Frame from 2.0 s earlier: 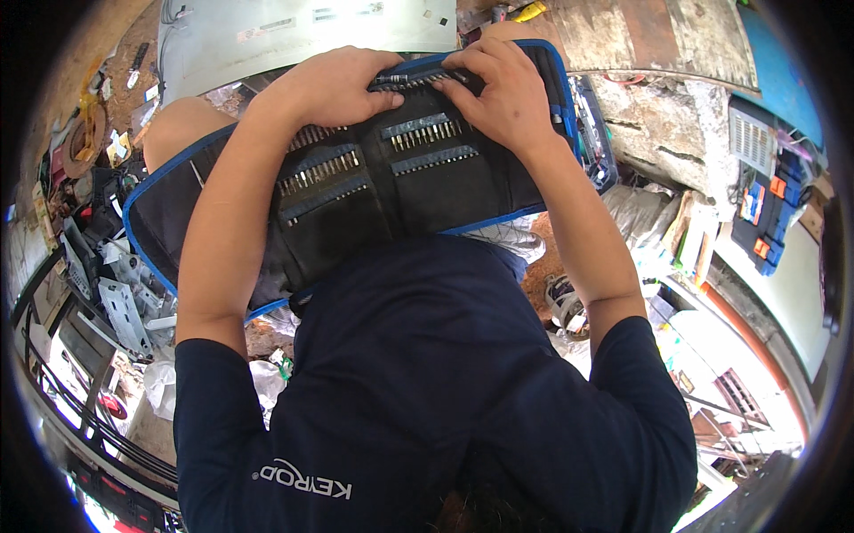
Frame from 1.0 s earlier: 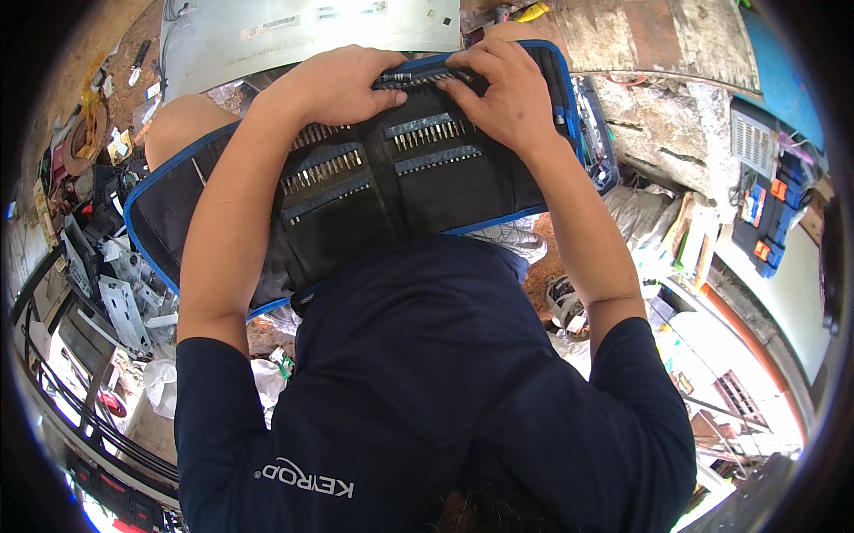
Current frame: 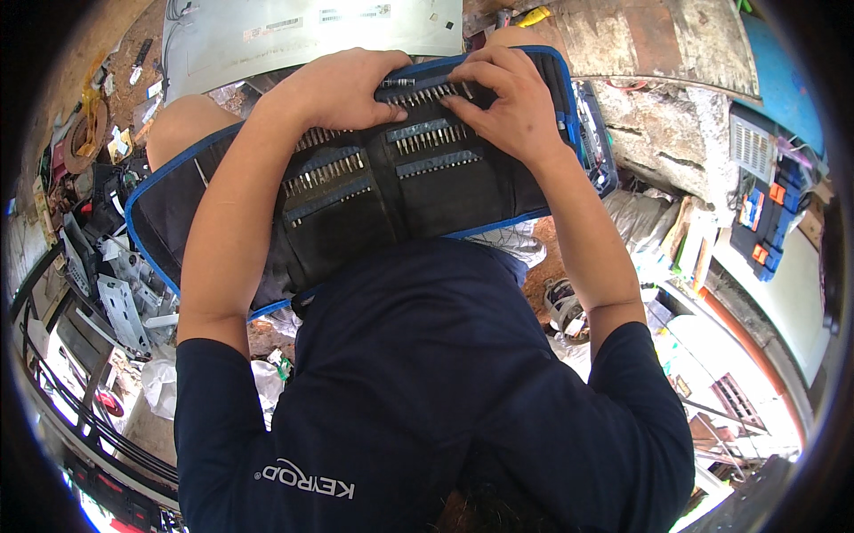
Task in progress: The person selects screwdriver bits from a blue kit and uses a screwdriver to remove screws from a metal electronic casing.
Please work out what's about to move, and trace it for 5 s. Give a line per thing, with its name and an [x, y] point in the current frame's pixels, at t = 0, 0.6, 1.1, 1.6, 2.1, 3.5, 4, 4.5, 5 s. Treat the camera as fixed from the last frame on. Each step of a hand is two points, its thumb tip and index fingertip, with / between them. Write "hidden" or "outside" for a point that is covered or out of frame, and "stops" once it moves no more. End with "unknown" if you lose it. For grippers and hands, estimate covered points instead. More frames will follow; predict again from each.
black and blue screwdriver bit case: [371, 180] [371, 180] [374, 170] [373, 152] [375, 150] [372, 157] stops
small silver screwdriver bit: hidden [442, 97] [454, 91] outside outside outside outside outside hidden
right hand: [453, 96]/[457, 78] [452, 104]/[450, 86] [464, 94]/[471, 90] outside outside outside outside outside outside

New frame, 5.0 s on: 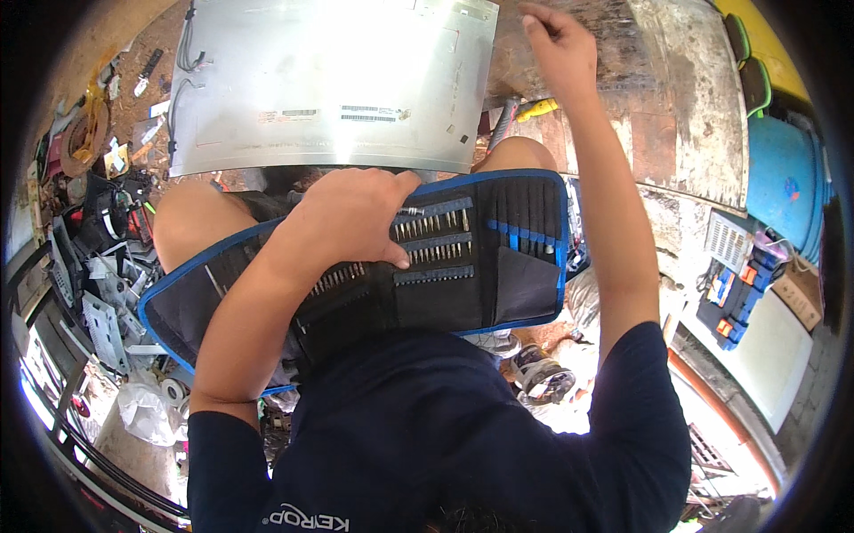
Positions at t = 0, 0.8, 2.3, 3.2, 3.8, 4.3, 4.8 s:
black and blue screwdriver bit case: [376, 274] [370, 279] [324, 99] [317, 92] stops
blue and black screwdriver: [411, 211] [410, 149] [116, 62] [351, 257] [370, 327] [387, 294] [397, 287]
small silver screwdriver bit: hidden hidden hidden [406, 261] [420, 350] [441, 314] [445, 305]
left hand: [401, 246]/[406, 186] [435, 164]/[424, 143] [133, 70]/[122, 64] [371, 276]/[370, 193] [387, 340]/[380, 266] [397, 308]/[406, 230] [403, 302]/[415, 223]
right hand: [522, 16]/[519, 11] [576, 181]/[575, 171] [541, 72]/[537, 65] [424, 262]/[409, 237] [446, 354]/[429, 329] [465, 316]/[449, 290] [459, 309]/[449, 290]

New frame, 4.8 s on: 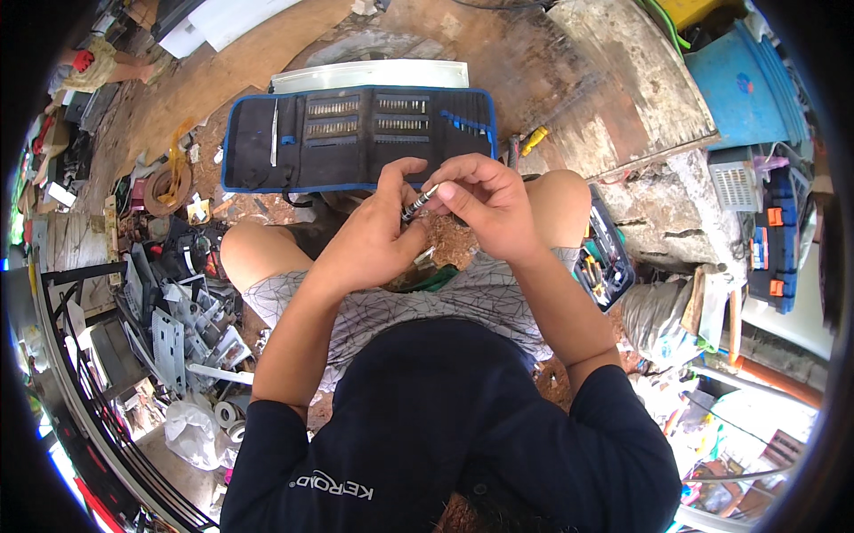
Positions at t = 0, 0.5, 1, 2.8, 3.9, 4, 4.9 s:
blue and black screwdriver: [412, 211] [451, 153] [509, 53] [492, 62] [476, 53] [474, 52] [484, 50]
small silver screwdriver bit: [432, 191] [415, 101] [480, 59] hidden hidden hidden hidden
left hand: [418, 222]/[418, 167] [429, 103]/[455, 102] [459, 69]/[459, 54] [462, 72]/[459, 65] stops
right hand: [441, 192]/[433, 182] [471, 177]/[461, 159] [517, 53]/[510, 47] [515, 58]/[519, 57] [490, 49]/[493, 45] [489, 46]/[482, 40] [498, 48]/[509, 44]

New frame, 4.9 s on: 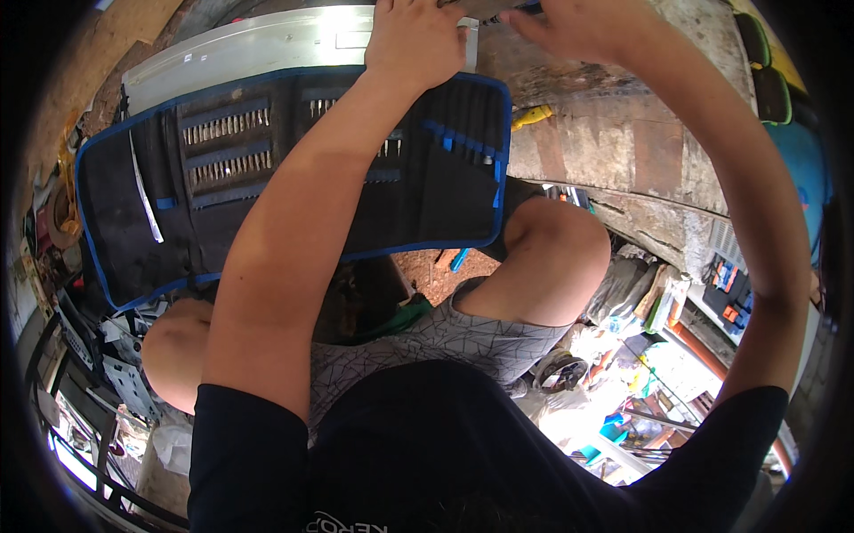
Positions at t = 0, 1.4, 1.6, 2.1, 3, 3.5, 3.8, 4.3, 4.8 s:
blue and black screwdriver: [520, 11] [526, 5] [528, 7] [517, 8] [535, 6] [548, 15] [592, 43] outside [500, 27]
small silver screwdriver bit: hidden [481, 23] [485, 23] [478, 24] [484, 22] [487, 15] [494, 17] outside outside
left hand: [460, 31]/[455, 12] [456, 30]/[453, 10] [458, 31]/[451, 11] [453, 32]/[450, 11] [456, 32]/[449, 15] [462, 31]/[457, 11] [495, 27]/[482, 15] [51, 169]/[56, 159] [101, 159]/[99, 153]
right hand: [550, 19]/[570, 18] [553, 9]/outside [557, 11]/outside [559, 10]/outside [551, 7]/outside [578, 29]/[559, 12] [611, 57]/[600, 32] outside [518, 42]/[523, 20]

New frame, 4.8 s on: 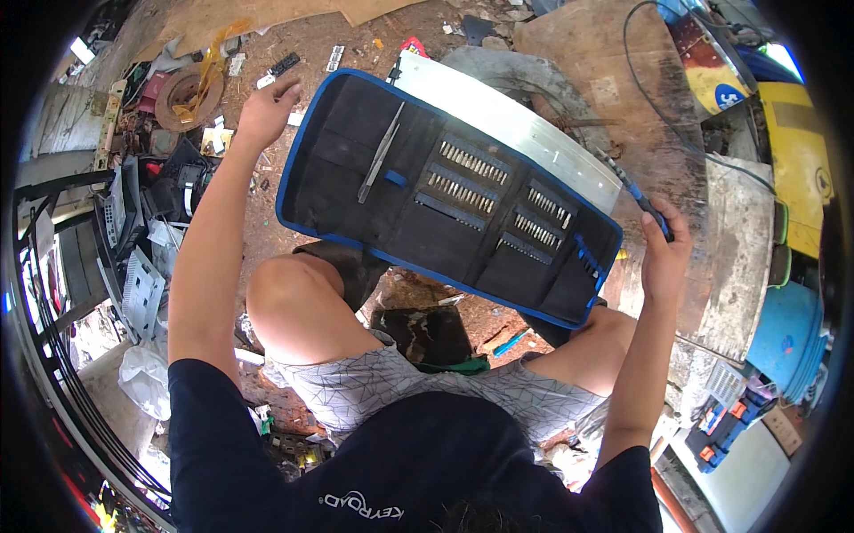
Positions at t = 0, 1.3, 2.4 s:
black and blue screwdriver bit case: [470, 203] [477, 225] [489, 224]
blue and black screwdriver: [640, 199] [608, 209] [604, 211]
small silver screwdriver bit: [596, 151] [607, 157] [626, 172]
left hand: [296, 86]/[287, 80] [469, 220]/[475, 182] [486, 245]/[500, 224]
right hand: [647, 212]/[653, 199] [614, 221]/[609, 205] [605, 219]/[600, 202]

